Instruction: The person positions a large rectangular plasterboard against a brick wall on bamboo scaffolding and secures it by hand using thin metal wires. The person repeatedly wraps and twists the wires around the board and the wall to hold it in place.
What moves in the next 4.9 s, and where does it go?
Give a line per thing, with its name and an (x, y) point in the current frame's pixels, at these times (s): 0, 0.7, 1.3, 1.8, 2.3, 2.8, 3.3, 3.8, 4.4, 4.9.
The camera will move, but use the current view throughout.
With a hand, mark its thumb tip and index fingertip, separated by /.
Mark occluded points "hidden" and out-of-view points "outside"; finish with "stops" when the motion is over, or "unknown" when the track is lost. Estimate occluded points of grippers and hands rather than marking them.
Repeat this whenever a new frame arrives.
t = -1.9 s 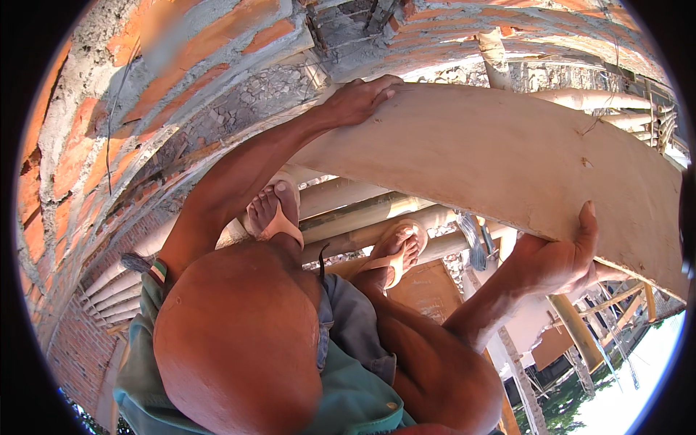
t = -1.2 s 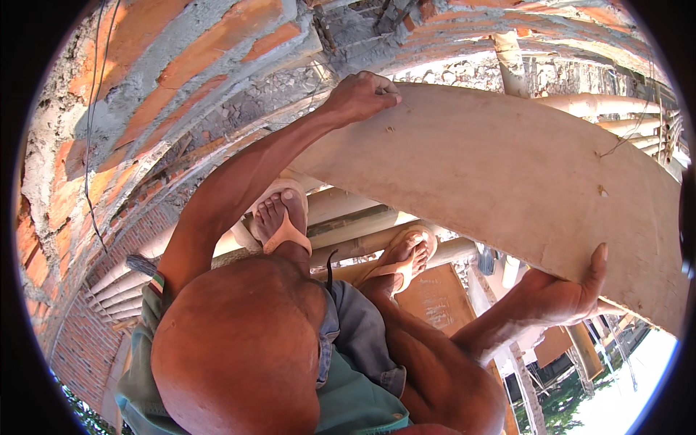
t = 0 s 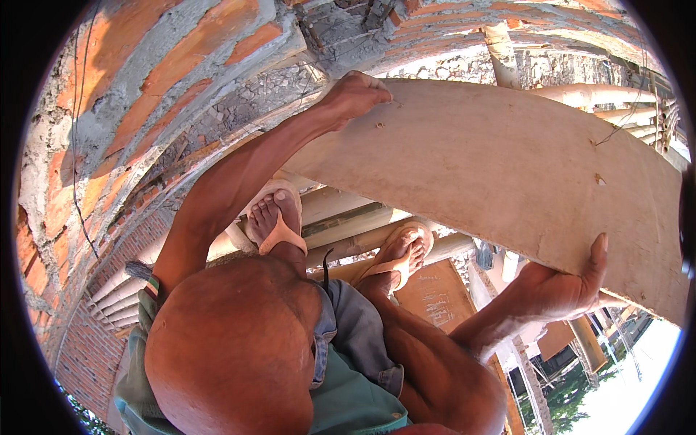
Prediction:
large rectangular brown board: (517, 172) (518, 173) (522, 173) (528, 174) (531, 172) (555, 169) (566, 169) (590, 184) (584, 176) (591, 190)
thin metal tie wire: (389, 100) (389, 101) (396, 101) (397, 100) (396, 98) (389, 90) (383, 87) (377, 83) (408, 85) (403, 83)
left hand: (390, 99)/(386, 101) (388, 100)/(387, 104) (395, 98)/(391, 95) (393, 100)/(389, 86) (372, 86)/(380, 83) (377, 79)/(392, 79) (378, 81)/(391, 65) (353, 89)/(372, 80) (387, 75)/(401, 78) (361, 79)/(372, 74)
right hand: (605, 237)/(622, 243) (606, 238)/(621, 246) (606, 236)/(613, 231) (606, 240)/(608, 230) (606, 238)/(613, 228) (635, 206)/(662, 235) unknown

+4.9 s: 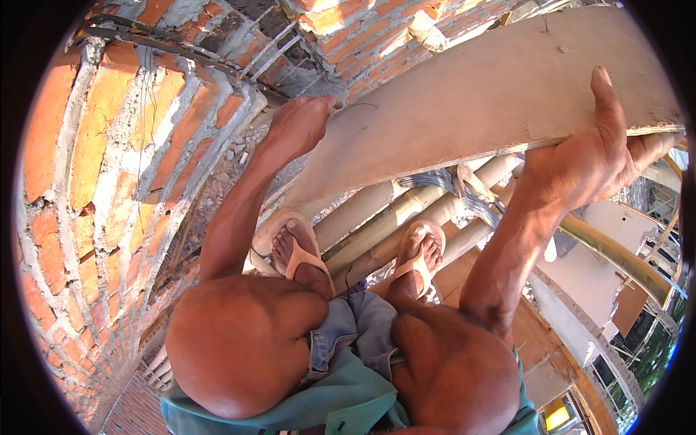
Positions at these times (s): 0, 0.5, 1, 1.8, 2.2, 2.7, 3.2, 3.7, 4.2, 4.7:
large rectangular brown board: (506, 87) (521, 93) (520, 86) (523, 90) (526, 87) (525, 81) (511, 69) (499, 61) (483, 53) (473, 51)
thin metal tie wire: (357, 105) (363, 103) (373, 93) (384, 93) (363, 105) (363, 103) (374, 100) (360, 101) (364, 101) (365, 105)
left hand: (323, 115)/(332, 109) (353, 108)/(355, 96) (373, 102)/(367, 90) (380, 107)/(381, 91) (339, 117)/(354, 106) (355, 113)/(362, 98) (362, 114)/(380, 95) (356, 108)/(370, 91) (364, 113)/(383, 94) (367, 103)/(364, 101)

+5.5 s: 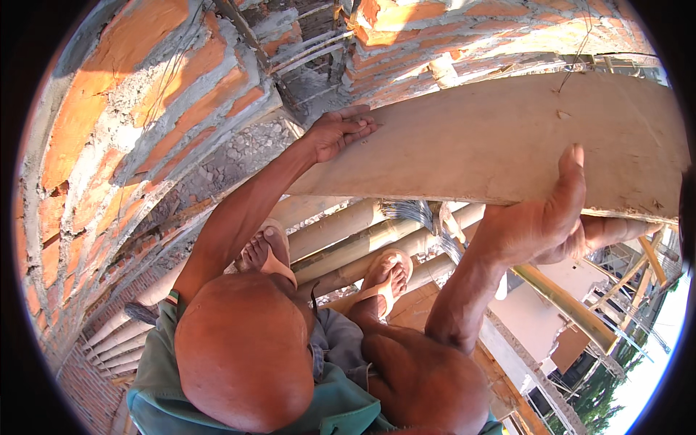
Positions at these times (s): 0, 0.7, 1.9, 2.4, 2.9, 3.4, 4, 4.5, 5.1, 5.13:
large rectangular brown board: (520, 139) (522, 142) (598, 147) (621, 197) (631, 226) (645, 247) (647, 271) hidden hidden hidden
thin metal tie wire: (368, 122) (365, 116) (361, 112) (388, 147) stops
thin metal tie wire: (575, 60) (575, 60) (575, 60) (575, 60) (535, 62) (577, 78) (526, 59) (549, 119) stops
left hand: (364, 122)/(366, 111) (368, 118)/(368, 110) (365, 103)/(363, 114) (435, 92)/(425, 89) (550, 75)/(541, 88) (577, 51)/(564, 44) (529, 44)/(519, 64) (576, 363)/(642, 250) unknown
right hand: (555, 150)/(624, 170) (522, 139)/(568, 147) (557, 168)/(636, 214) (526, 202)/(614, 254) (510, 234)/(603, 274) (502, 254)/(606, 275) (485, 269)/(599, 319) (375, 271)/(584, 283) unknown

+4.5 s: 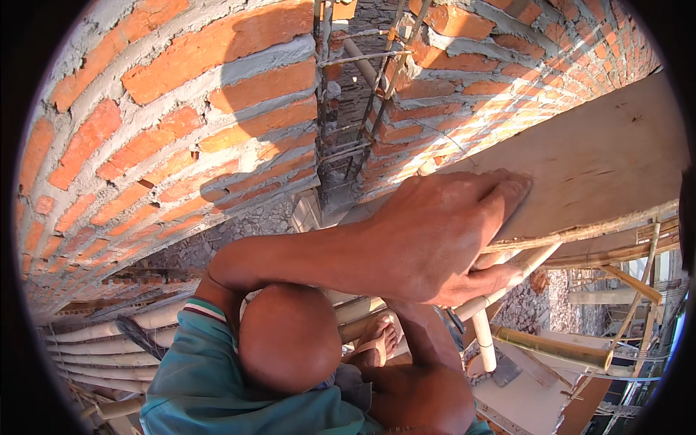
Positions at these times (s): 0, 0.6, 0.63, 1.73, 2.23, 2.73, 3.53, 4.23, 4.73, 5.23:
large rectangular brown board: (565, 174) (569, 96) (569, 93) (666, 199) (656, 223) (656, 219) (631, 240) (620, 254) (641, 255) (634, 256)
thin metal tie wire: hidden (536, 128) (536, 124) hidden hidden (637, 80) (599, 100) (615, 144) stops
left hand: (505, 268)/(504, 195) (490, 187)/(499, 139) (485, 184)/(505, 129) (554, 113)/(551, 113) (559, 107)/(558, 107) (598, 72)/(585, 70) (577, 75)/(562, 76) (583, 91)/(569, 93) (582, 89)/(564, 96) (583, 90)/(561, 93)
right hand: (382, 240)/(483, 224) (517, 280)/(599, 192) (555, 278)/(621, 185) (608, 230)/(647, 217) (585, 263)/(623, 250) (615, 249)/(633, 239) (621, 283)/(642, 279) (604, 311)/(634, 310) (610, 298)/(631, 294) (611, 305)/(637, 293)

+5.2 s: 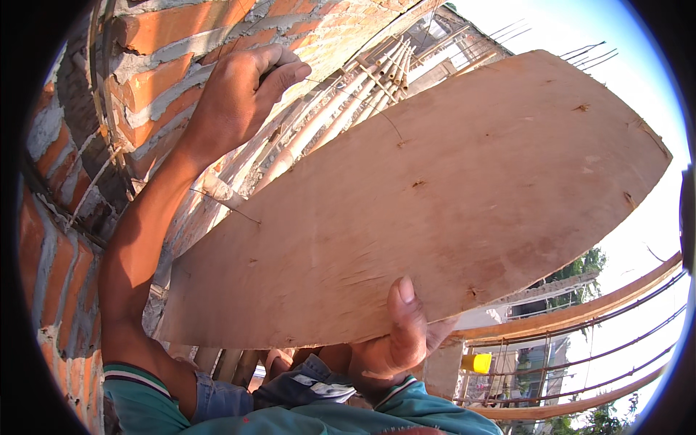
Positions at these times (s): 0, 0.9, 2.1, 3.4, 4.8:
large rectangular brown board: (419, 217) (416, 214) (414, 216) (415, 213) (419, 196)
thin metal tie wire: (364, 100) (359, 102) (358, 101) (358, 103) (378, 123)
left hand: (310, 70)/(290, 77) (308, 70)/(294, 71) (310, 70)/(292, 77) (311, 75)/(296, 85) (367, 131)/(375, 112)
right hand: (398, 292)/(445, 235) (403, 288)/(444, 238) (404, 286)/(452, 237) (398, 287)/(454, 239) (375, 269)/(431, 214)

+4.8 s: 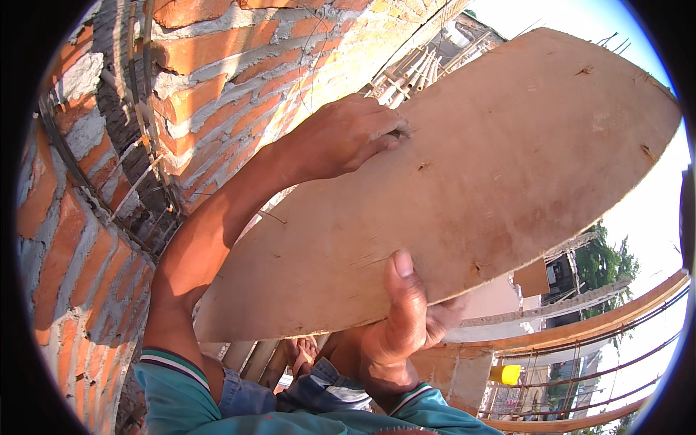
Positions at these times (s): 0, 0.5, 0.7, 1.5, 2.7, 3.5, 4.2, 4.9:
large rectangular brown board: (435, 196) (436, 199) (440, 202) (441, 203) (480, 208) (469, 208) (467, 206) (465, 199)
left hand: (390, 141)/(398, 123) (367, 129)/(371, 120) (395, 137)/(395, 128) (395, 131)/(387, 136) (373, 129)/(382, 127) (374, 141)/(405, 148) (347, 122)/(366, 117) (372, 123)/(386, 119)
right hand: (395, 262)/(449, 214) (392, 262)/(450, 210) (391, 263)/(450, 218) (397, 265)/(445, 210) (371, 293)/(411, 247) (360, 293)/(398, 250) (354, 299)/(420, 233) (347, 295)/(444, 226)

